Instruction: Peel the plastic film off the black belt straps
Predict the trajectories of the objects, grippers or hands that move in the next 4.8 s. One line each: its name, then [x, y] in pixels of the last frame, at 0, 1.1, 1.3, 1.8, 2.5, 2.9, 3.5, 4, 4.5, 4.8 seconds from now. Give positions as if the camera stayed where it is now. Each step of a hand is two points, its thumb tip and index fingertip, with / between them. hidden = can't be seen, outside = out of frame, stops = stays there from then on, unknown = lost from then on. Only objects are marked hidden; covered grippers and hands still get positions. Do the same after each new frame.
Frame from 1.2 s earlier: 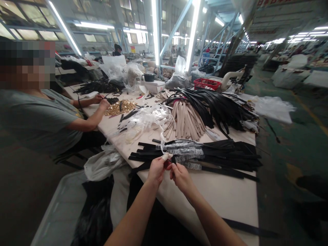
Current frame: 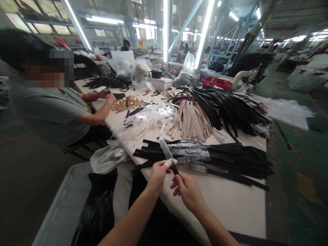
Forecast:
black belt strap: [175, 171] [175, 178] [174, 181] [177, 187] [180, 186] [179, 185] [178, 180] [176, 176] [174, 182] [176, 187]
clear plastic sleeve: [165, 148] [164, 155] [163, 152] [161, 153] [167, 159] [168, 165] [169, 163] [171, 163] [166, 170] [166, 150]
left hand: [173, 160]/[175, 164] [175, 168]/[179, 175] [172, 164]/[177, 168] [172, 168]/[177, 173] [181, 181]/[186, 187] [176, 175]/[183, 181] [183, 184]/[190, 189] [184, 186]/[189, 194] [156, 146]/[159, 145] [170, 152]/[174, 153]
right hand: [176, 175]/[173, 184] [174, 182]/[174, 192] [174, 185]/[173, 195] [180, 196]/[176, 208] [183, 195]/[182, 207] [185, 197]/[183, 210] [186, 199]/[184, 213] [184, 199]/[184, 214] [188, 206]/[185, 210] [170, 167]/[169, 173]

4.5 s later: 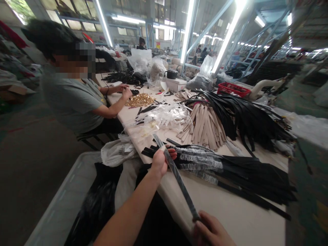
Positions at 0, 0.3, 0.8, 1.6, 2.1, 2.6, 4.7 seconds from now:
black belt strap: [183, 188] [186, 195] [184, 197] [181, 194] [186, 161] [227, 152] hidden
clear plastic sleeve: [176, 174] [178, 153] [173, 151] [174, 163] [184, 168] [194, 159] hidden
left hand: [167, 147]/[171, 147] [183, 156]/[186, 157] [177, 156]/[182, 160] [179, 162]/[184, 167] [188, 164]/[192, 168] [181, 168]/[184, 160] [168, 141]/[169, 138]
right hand: [197, 218]/[192, 221] [181, 172]/[179, 178] [176, 167]/[174, 176] [179, 154]/[178, 154] [201, 115]/[199, 121] [295, 135]/[293, 137] [234, 162]/[227, 166]

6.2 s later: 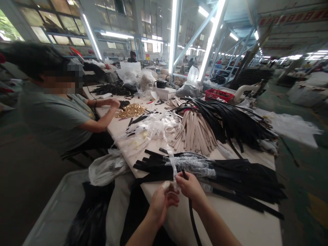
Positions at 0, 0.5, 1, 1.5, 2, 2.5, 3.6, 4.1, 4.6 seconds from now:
black belt strap: [192, 215] [194, 227] [192, 229] [195, 235] [194, 236] hidden [189, 231] [187, 223] [187, 206]
clear plastic sleeve: [171, 157] [169, 161] [169, 160] [166, 165] [170, 166] [168, 167] [169, 168] [169, 170] hidden
left hand: [171, 183]/[177, 185] [175, 178]/[173, 177] [175, 177]/[170, 170] [178, 187]/[177, 185] [177, 185]/[178, 186] [176, 180]/[177, 182] [177, 179]/[181, 186] [174, 180]/[176, 186] unknown
right hand: [175, 176]/[177, 179] [177, 183]/[177, 184] [177, 188]/[177, 189] [177, 184]/[178, 189] [177, 182]/[178, 187] unknown

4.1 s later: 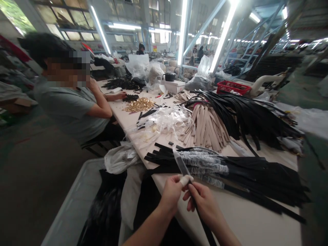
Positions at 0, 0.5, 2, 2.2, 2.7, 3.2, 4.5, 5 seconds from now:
black belt strap: [199, 214] [198, 198] [199, 200] [199, 200] [199, 197] [198, 199] [198, 214] [198, 221]
clear plastic sleeve: [180, 163] hidden [184, 164] [185, 167] [190, 168] [190, 174] [185, 163] [185, 166]
right hand: [189, 185]/[185, 192] [195, 194]/[190, 203] [203, 214]/[197, 227] [202, 212]/[197, 225] [204, 220]/[198, 231] [202, 217]/[198, 231] [190, 180]/[187, 187] [189, 185]/[186, 193]

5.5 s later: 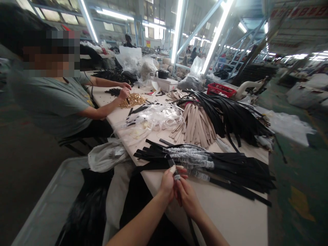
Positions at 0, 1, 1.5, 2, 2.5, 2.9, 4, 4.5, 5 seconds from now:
black belt strap: [187, 213] [172, 197] [178, 165] [209, 153] [202, 154] [195, 151] hidden hidden hidden
clear plastic sleeve: [175, 174] [167, 169] [178, 177] [187, 169] [190, 153] [184, 152] hidden hidden hidden
black belt strap: hidden hidden hidden hidden hidden hidden [227, 118] [223, 135] [217, 161]
left hand: [175, 166]/[180, 167] [166, 166]/[171, 165] [178, 171]/[184, 172] [176, 185]/[179, 182] [180, 155]/[182, 152] [197, 183]/[194, 184] [194, 185]/[192, 184] [165, 132]/[168, 127] [166, 130]/[170, 128]
right hand: [178, 181]/[176, 190] [159, 145]/[159, 147] [186, 118]/[186, 120] [252, 126]/[252, 127] [246, 150]/[248, 149] [231, 145]/[233, 146] [252, 126]/[243, 124] unknown

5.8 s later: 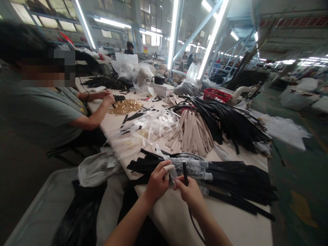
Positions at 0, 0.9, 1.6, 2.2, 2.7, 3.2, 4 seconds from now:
black belt strap: [192, 217] [186, 242] [171, 203] [182, 207] [182, 200] [181, 199] [184, 213]
clear plastic sleeve: [167, 163] [153, 168] [155, 165] [170, 174] [169, 163] [174, 176] [175, 183]
left hand: [167, 172]/[173, 168] [166, 183]/[169, 184] [167, 181]/[170, 183] [179, 192]/[182, 199] [179, 179]/[188, 189] [182, 196]/[188, 206] [180, 196]/[187, 203]
right hand: [175, 179]/[175, 183] [175, 189]/[170, 194] [170, 206]/[166, 213] [183, 211]/[176, 223] unknown

